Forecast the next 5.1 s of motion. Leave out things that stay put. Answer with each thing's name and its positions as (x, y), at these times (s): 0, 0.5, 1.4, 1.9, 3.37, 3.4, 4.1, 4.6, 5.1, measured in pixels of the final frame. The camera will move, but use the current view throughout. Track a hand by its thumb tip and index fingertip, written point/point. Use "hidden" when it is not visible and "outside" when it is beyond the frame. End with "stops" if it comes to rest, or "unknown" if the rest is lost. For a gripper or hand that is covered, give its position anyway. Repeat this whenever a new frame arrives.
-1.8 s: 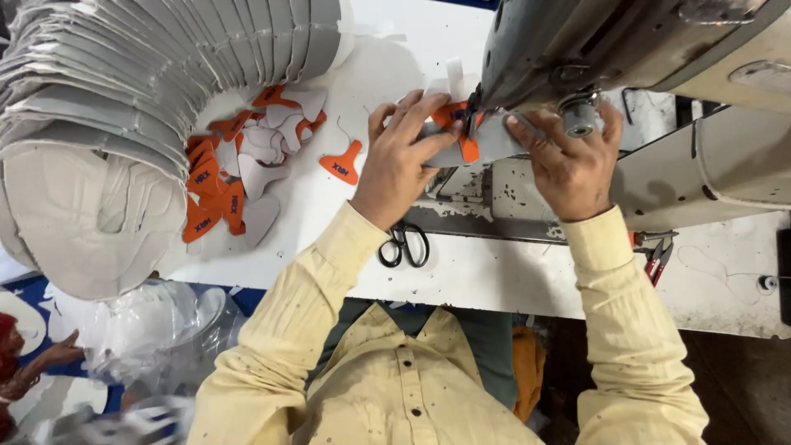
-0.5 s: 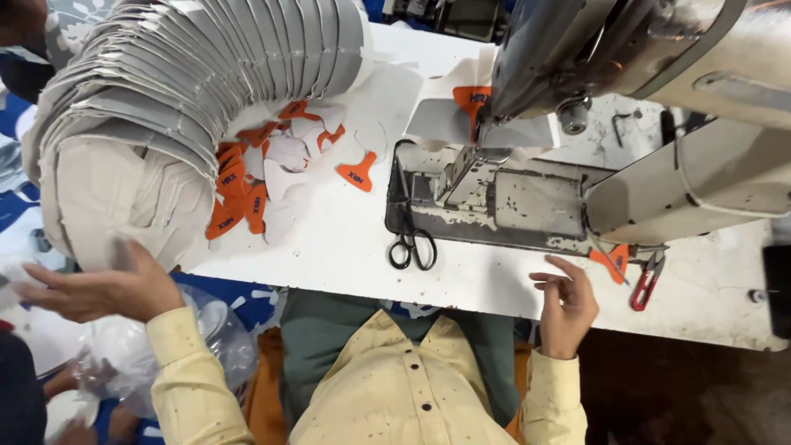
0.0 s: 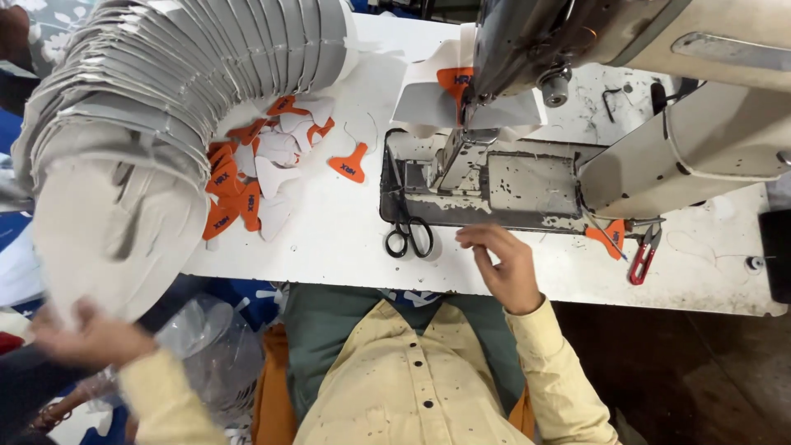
grey and white shoe upper: (117, 229) (408, 246) (413, 188) (399, 207) (499, 235) (500, 236) (503, 226) (502, 226) (497, 234)
orange HRX patch: hidden hidden hidden hidden (469, 269) (465, 271) (499, 281) (499, 280) (489, 287)
left hand: (83, 306)/(35, 314) (326, 210)/(316, 191) (433, 227)/(416, 176) (422, 251)/(408, 206) (473, 277)/(462, 251) (470, 275)/(458, 247) (495, 274)/(492, 259) (495, 274)/(492, 260) (493, 272)/(484, 258)
right hand: (481, 245)/(465, 237) (510, 258)/(494, 250) (463, 229)/(461, 222) (484, 243)/(475, 221) (503, 271)/(508, 260) (504, 271)/(510, 260) (516, 269)/(512, 260) (506, 265)/(508, 264) (502, 272)/(506, 267)

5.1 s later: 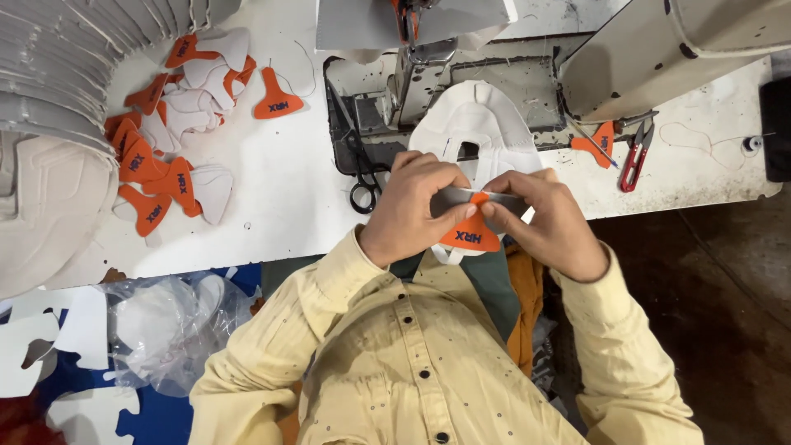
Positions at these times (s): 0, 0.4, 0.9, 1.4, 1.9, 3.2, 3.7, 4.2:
grey and white shoe upper: (475, 167) (459, 218) (413, 85) (408, 67) (420, 65) (401, 51) (411, 33) (412, 30)
orange HRX patch: (472, 229) (459, 238) (392, 86) (392, 67) (403, 59) (382, 39) (372, 21) (376, 15)
left hand: (474, 213)/(462, 197) (456, 218)/(438, 200) (389, 64)/(379, 51) (386, 39)/(377, 36) (389, 64)/(373, 12) (373, 36)/outside (369, 20)/outside (377, 11)/outside
right hand: (485, 210)/(488, 203) (477, 248)/(497, 201) (406, 90)/outside (410, 61)/outside (452, 104)/(448, 24) (447, 99)/(413, 52) (417, 105)/(396, 42) (402, 95)/(389, 30)

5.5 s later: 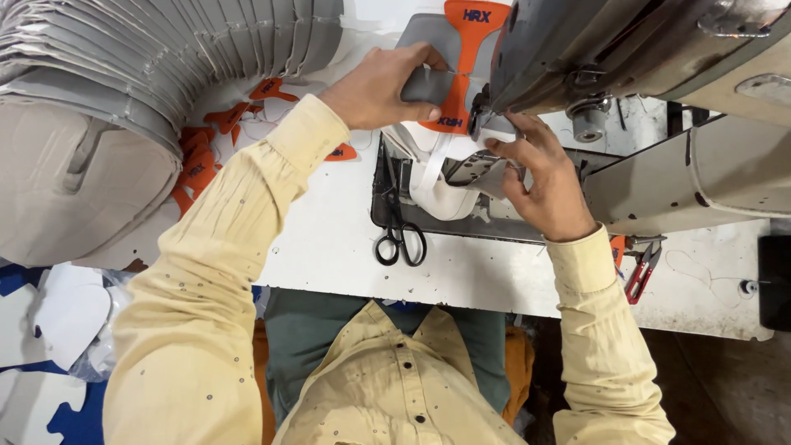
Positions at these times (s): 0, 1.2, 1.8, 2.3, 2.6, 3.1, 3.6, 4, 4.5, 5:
grey and white shoe upper: (455, 35) (455, 35) (366, 135) (360, 144) (360, 143) (342, 138) hidden hidden hidden hidden
grey and white shoe upper: (457, 136) (461, 170) (462, 176) (462, 176) (462, 176) (462, 176) (472, 174) (468, 176) stops
orange HRX patch: (451, 112) (454, 161) (449, 164) (449, 164) (449, 164) (449, 164) (457, 158) (459, 144) (458, 140) (463, 153)
black scissors: (395, 218) (395, 218) (401, 251) (400, 234) (402, 231) (397, 243) stops
left hand: (437, 116)/(438, 66) (437, 195)/(412, 178) (346, 153)/(331, 135) (352, 174)/(340, 156) (351, 174)/(342, 158) (328, 163)/(318, 142) (451, 187)/(452, 155) (457, 152)/(446, 150) (458, 147)/(446, 146) (452, 179)/(455, 172)
right hand: (510, 171)/(492, 148) (567, 168)/(572, 154) (408, 285)/(410, 263) (384, 258)/(405, 238) (385, 247)/(408, 242) (389, 253)/(406, 249) (510, 220)/(508, 195) (484, 166)/(489, 159) (475, 151)/(492, 155) (484, 159)/(504, 151)

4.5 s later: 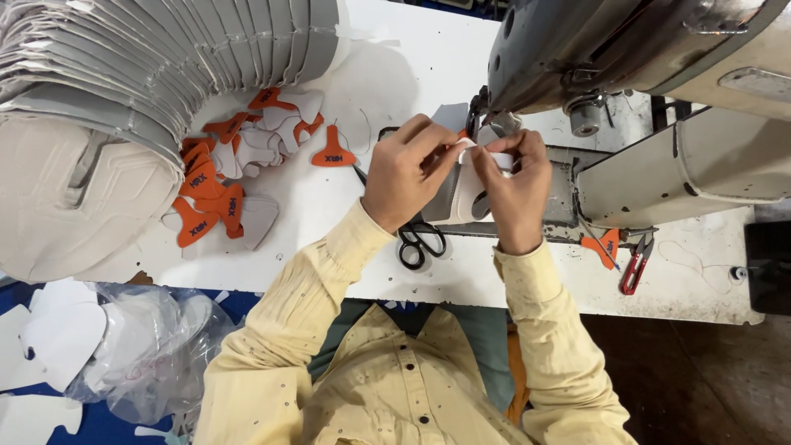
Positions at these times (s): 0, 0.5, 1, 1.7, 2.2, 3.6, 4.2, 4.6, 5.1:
grey and white shoe upper: (467, 176) (466, 172) (468, 171) (467, 162) (463, 166) (456, 146) (457, 142) (455, 144) (452, 147)
orange HRX patch: (461, 137) (466, 150) (470, 149) (459, 156) (454, 158) (457, 127) (453, 110) (450, 112) (446, 117)
left hand: (462, 144)/(451, 143) (457, 175)/(459, 168) (459, 176)/(463, 170) (445, 152)/(443, 144) (459, 156)/(459, 142) (462, 124)/(460, 114) (458, 108)/(452, 102) (451, 116)/(442, 113) (399, 141)/(394, 126)
right hand: (476, 149)/(493, 152) (485, 157)/(504, 148) (485, 159)/(500, 154) (472, 166)/(509, 148) (461, 226)/(467, 199) (484, 198)/(477, 160) (499, 181)/(486, 149) (510, 169)/(494, 145) (509, 167)/(495, 143)

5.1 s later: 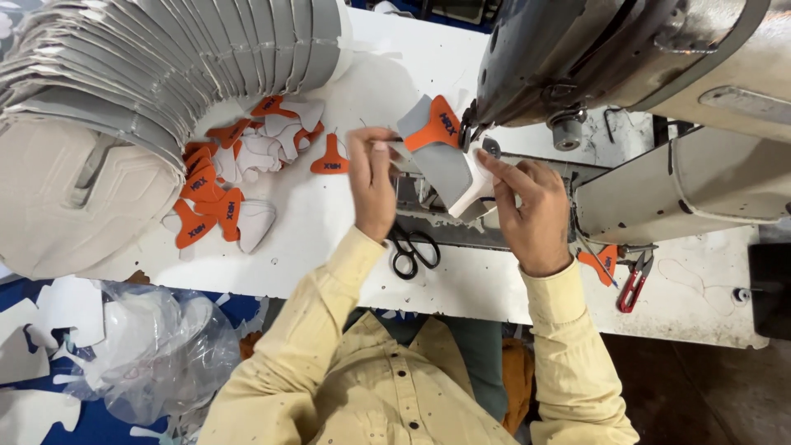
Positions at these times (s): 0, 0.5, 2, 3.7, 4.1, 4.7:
grey and white shoe upper: (445, 155) (446, 171) (465, 153) (515, 167) stops
grey and white shoe upper: (87, 198) (87, 198) (87, 198) (87, 198) (160, 240) (387, 246)
orange HRX patch: (439, 125) (442, 160) (463, 144) (500, 150) stops
left hand: (391, 148)/(387, 133) (424, 189)/(427, 164) (440, 183)/(453, 144) unknown
right hand: (497, 176)/(484, 152) (500, 180)/(477, 155) (513, 146)/(497, 135) (500, 289)/(492, 282) (468, 310)/(459, 292) (470, 306)/(465, 297)

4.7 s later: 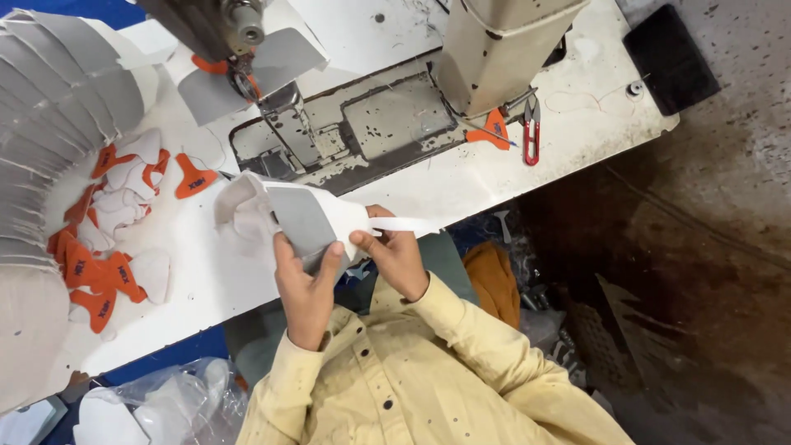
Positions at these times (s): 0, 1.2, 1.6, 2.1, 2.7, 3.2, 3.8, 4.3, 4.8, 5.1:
grey and white shoe upper: (297, 222) (281, 229) (260, 240) (266, 258) (406, 222) (371, 191) (374, 197) (373, 195) (368, 194) (372, 201)
orange HRX patch: hidden hidden hidden hidden hidden hidden (192, 252) (359, 266) (367, 252) (367, 264)
left hand: (334, 248)/(308, 226) (295, 254)/(257, 218) (278, 275)/(251, 245) (281, 360)/(279, 337) (172, 284)/(144, 253) (193, 286)/(171, 281) (190, 245)/(176, 252) (354, 250)/(351, 236) (360, 237)/(353, 238) (350, 239)/(325, 217)
right hand: (355, 231)/(353, 227) (342, 246)/(330, 225) (313, 264)/(311, 247) (338, 342)/(306, 302) (438, 247)/(434, 225) (391, 244)/(387, 228) (384, 238)/(378, 224) (378, 236)/(379, 232) (374, 238)/(374, 234) (379, 244)/(382, 241)

